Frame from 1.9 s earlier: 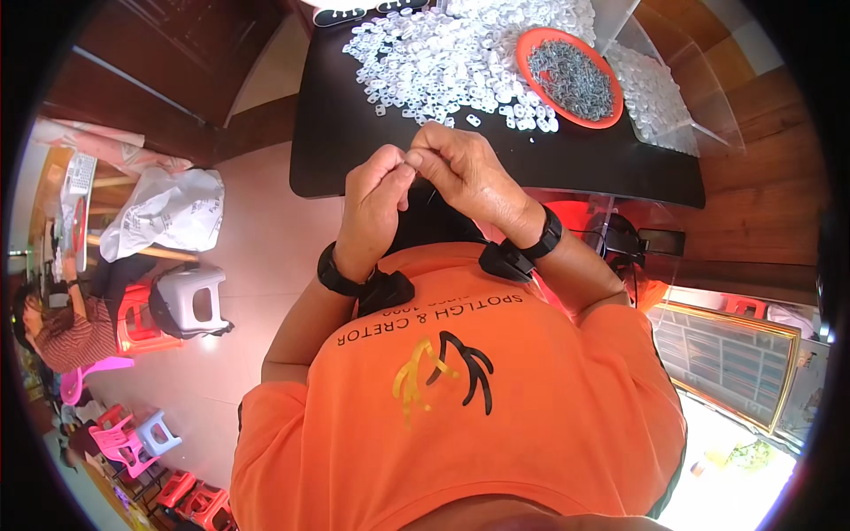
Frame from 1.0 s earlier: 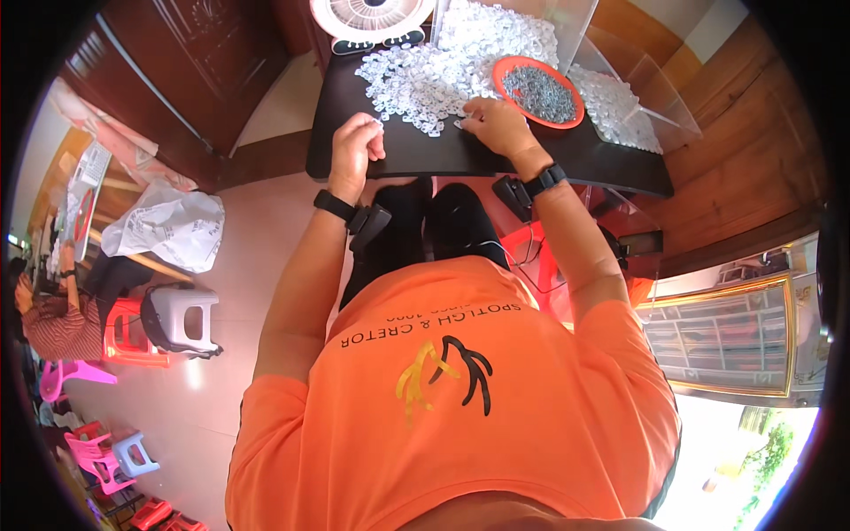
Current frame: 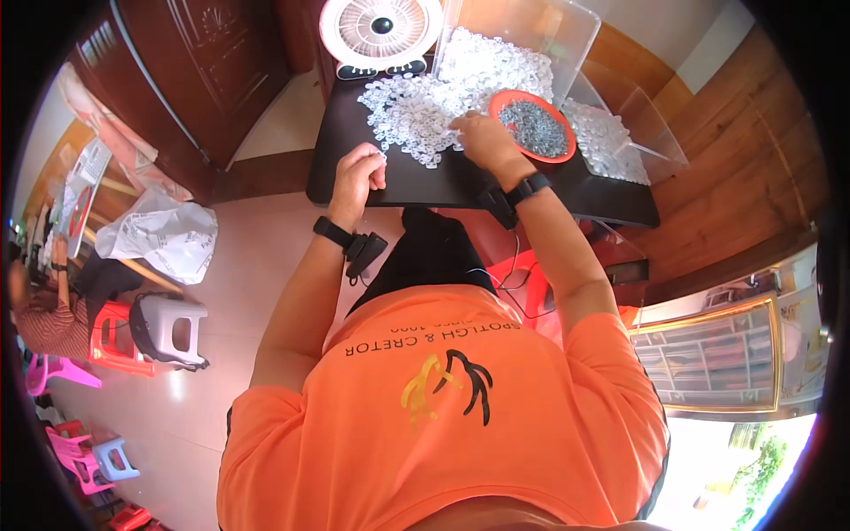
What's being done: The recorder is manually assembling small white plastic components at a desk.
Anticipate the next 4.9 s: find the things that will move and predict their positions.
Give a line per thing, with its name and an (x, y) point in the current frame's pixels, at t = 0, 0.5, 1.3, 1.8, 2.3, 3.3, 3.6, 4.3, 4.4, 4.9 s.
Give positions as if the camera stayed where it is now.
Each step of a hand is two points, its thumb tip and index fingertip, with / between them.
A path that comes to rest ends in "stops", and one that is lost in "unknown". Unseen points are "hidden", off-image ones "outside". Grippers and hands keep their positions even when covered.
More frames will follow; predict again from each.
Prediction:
small white plastic base: (382, 154) (380, 163) (379, 159) (415, 161) (426, 176) (425, 186) (426, 189) (428, 195) (429, 196) hidden
small metal spring: hidden (383, 157) (383, 153) (417, 153) (429, 169) (431, 182) (430, 184) hidden hidden hidden
white two-hole plastic cap: hidden hidden hidden (444, 156) (437, 174) (442, 177) (439, 180) (435, 187) stops
left hand: (379, 155)/(383, 168) (376, 161)/(379, 174) (377, 159)/(380, 171) (410, 162)/(420, 170) (420, 175)/(429, 185) (420, 186)/(424, 197) (421, 188)/(423, 202) (423, 194)/(423, 207) (424, 195)/(424, 208) (424, 191)/(432, 201)
right hand: (462, 137)/(453, 129) (465, 140)/(461, 135) (465, 138)/(458, 136) (452, 154)/(445, 149) (446, 175)/(437, 163) (450, 176)/(442, 166) (448, 178)/(438, 173) (443, 185)/(435, 180) (442, 187)/(434, 182) (431, 202)/(430, 187)

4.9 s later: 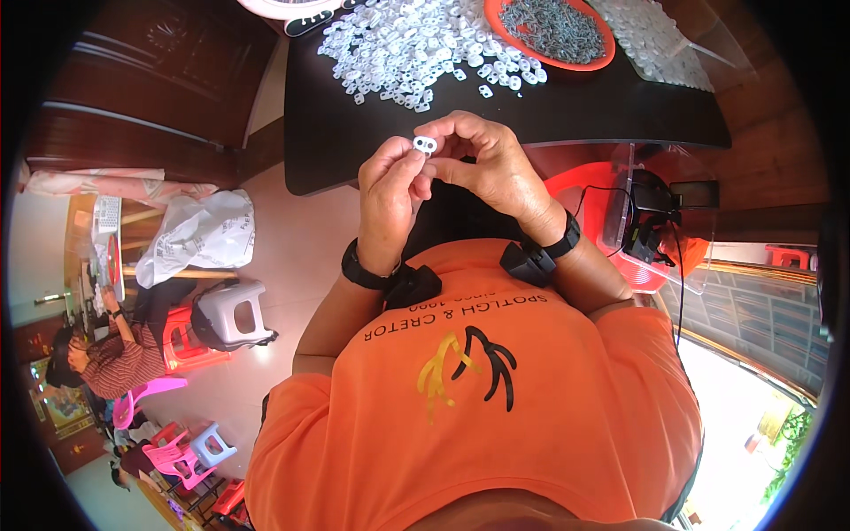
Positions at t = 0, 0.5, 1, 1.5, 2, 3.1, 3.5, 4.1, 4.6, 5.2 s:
white two-hole plastic cap: (425, 145) (428, 154) (427, 162) (433, 159) (439, 157) (438, 164) outside hidden hidden hidden
left hand: (415, 151)/(431, 159) (418, 149)/(432, 161) (408, 155)/(430, 164) (408, 163)/(433, 173) (421, 151)/(439, 163) (420, 159)/(431, 175) (390, 156)/(412, 166) (389, 158)/(411, 169) (394, 147)/(416, 156) (407, 144)/(422, 155)
right hand: (427, 164)/(422, 144) (428, 173)/(423, 142) (424, 174)/(420, 149) (426, 182)/(420, 160) (431, 176)/(426, 145) (431, 188)/(425, 156) outside (468, 71)/(472, 64) (461, 60)/(468, 57) (431, 155)/(424, 141)

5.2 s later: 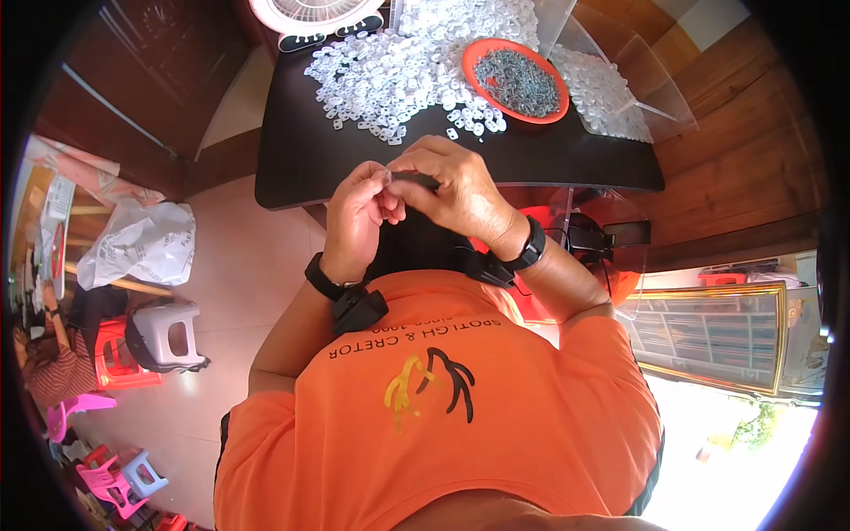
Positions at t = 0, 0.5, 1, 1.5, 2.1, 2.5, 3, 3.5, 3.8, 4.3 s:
left hand: (380, 172)/(391, 184) (378, 177)/(386, 190) (367, 176)/(373, 190) (373, 181)/(377, 196) (376, 180)/(380, 197) (370, 174)/(379, 191) (383, 182)/(387, 194) (388, 188)/(391, 199) stops
right hand: (401, 185)/(398, 171) (423, 159)/(421, 147) (515, 83)/(515, 85) (506, 81)/(507, 83) (511, 71)/(515, 71) (514, 66)/(521, 67) (410, 171)/(407, 167) (407, 181)/(406, 178) (407, 182)/(409, 180) (412, 182)/(414, 179)

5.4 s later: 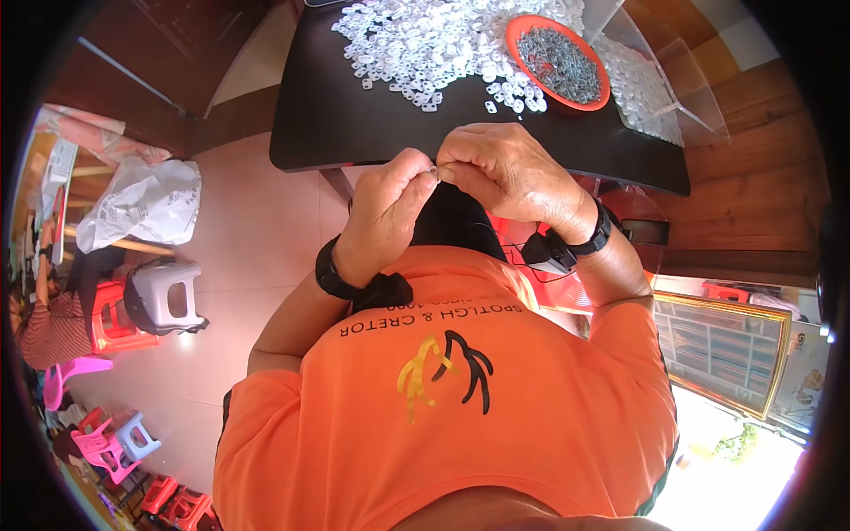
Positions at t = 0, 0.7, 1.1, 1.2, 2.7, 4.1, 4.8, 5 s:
small white plastic base: (434, 173) (408, 176) (392, 170) (392, 169) (420, 150) (416, 158) stops
small metal spring: hidden (417, 172) (401, 163) (401, 163) (426, 142) (423, 150) (421, 151) hidden
left hand: (429, 170)/(425, 185) (405, 178)/(406, 190) (388, 170)/(391, 181) (386, 169)/(390, 181) (412, 147)/(421, 159) (408, 156)/(413, 171) stops
right hand: (447, 171)/(456, 165) (440, 118)/(439, 110) (465, 57)/(464, 49) (467, 55)/(467, 49) (450, 134)/(440, 124) (444, 140)/(434, 134) (437, 150)/(433, 137) (435, 150)/(433, 140)

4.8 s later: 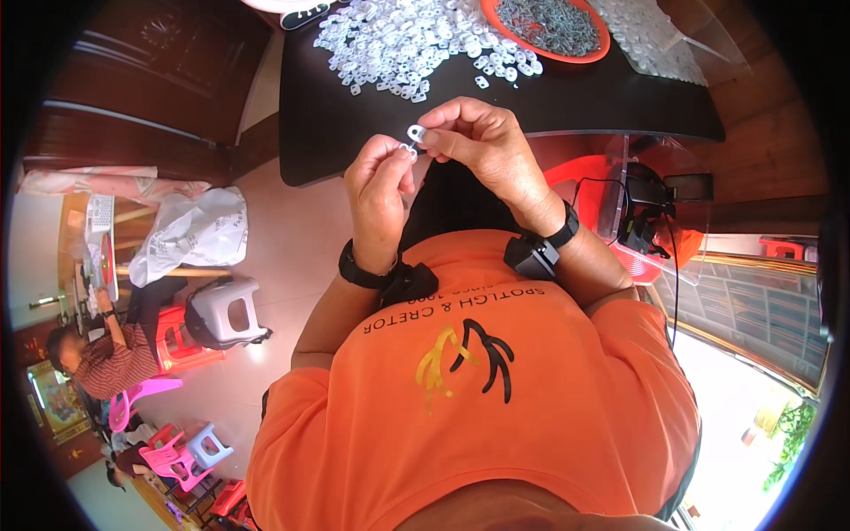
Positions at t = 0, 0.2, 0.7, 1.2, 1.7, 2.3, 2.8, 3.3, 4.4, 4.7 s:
white two-hole plastic cap: (417, 133) (416, 134) (414, 137) (421, 146) (423, 153) (424, 156) outside hidden hidden hidden
left hand: (403, 148)/(407, 165) (403, 148)/(409, 164) (402, 145)/(414, 151) (411, 140)/(427, 151) (406, 146)/(420, 166) (407, 147)/(416, 175) (398, 154)/(417, 174) (394, 157)/(414, 175) (423, 134)/(435, 139) (420, 134)/(429, 141)
right hand: (428, 139)/(423, 127) (427, 140)/(423, 130) (417, 158)/(418, 138) (422, 169)/(417, 136) (420, 171)/(418, 145) (418, 168)/(417, 150) outside (492, 67)/(492, 58) (445, 116)/(443, 118) (445, 131)/(442, 130)

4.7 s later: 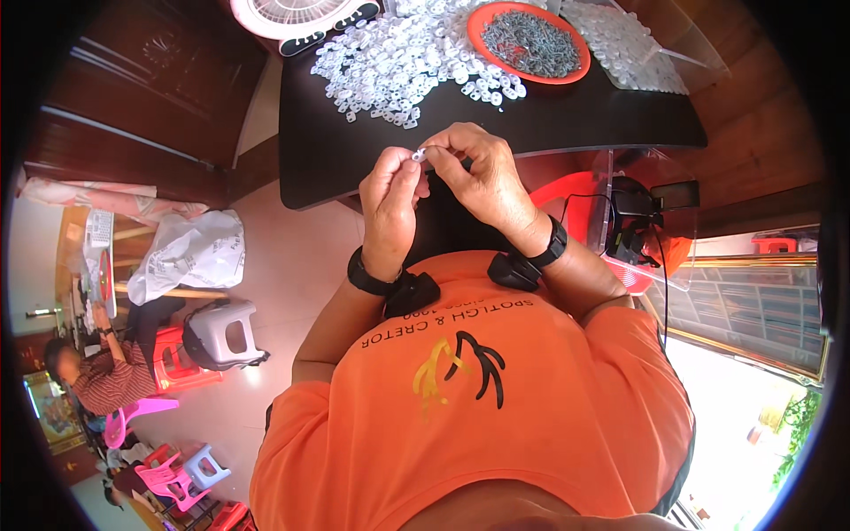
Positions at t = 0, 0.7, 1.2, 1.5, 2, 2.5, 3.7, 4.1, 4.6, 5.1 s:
small white plastic base: (418, 155) (405, 167) (396, 175) (393, 174) (399, 173) hidden (412, 168) (413, 169) (411, 184) (380, 178)
small metal spring: hidden hidden hidden hidden hidden hidden (417, 161) (406, 164) (394, 168) (384, 171)
left hand: (412, 160)/(420, 166) (411, 177)/(431, 181) (394, 177)/(407, 195) stops
right hand: (434, 156)/(432, 156) (425, 171)/(428, 166) (478, 83)/(479, 76) (501, 43)/(504, 42) (504, 36)/(516, 33) (506, 29)/(520, 28) (422, 149)/(424, 156) (421, 157)/(425, 160) (416, 174)/(421, 170) (447, 61)/(445, 54)

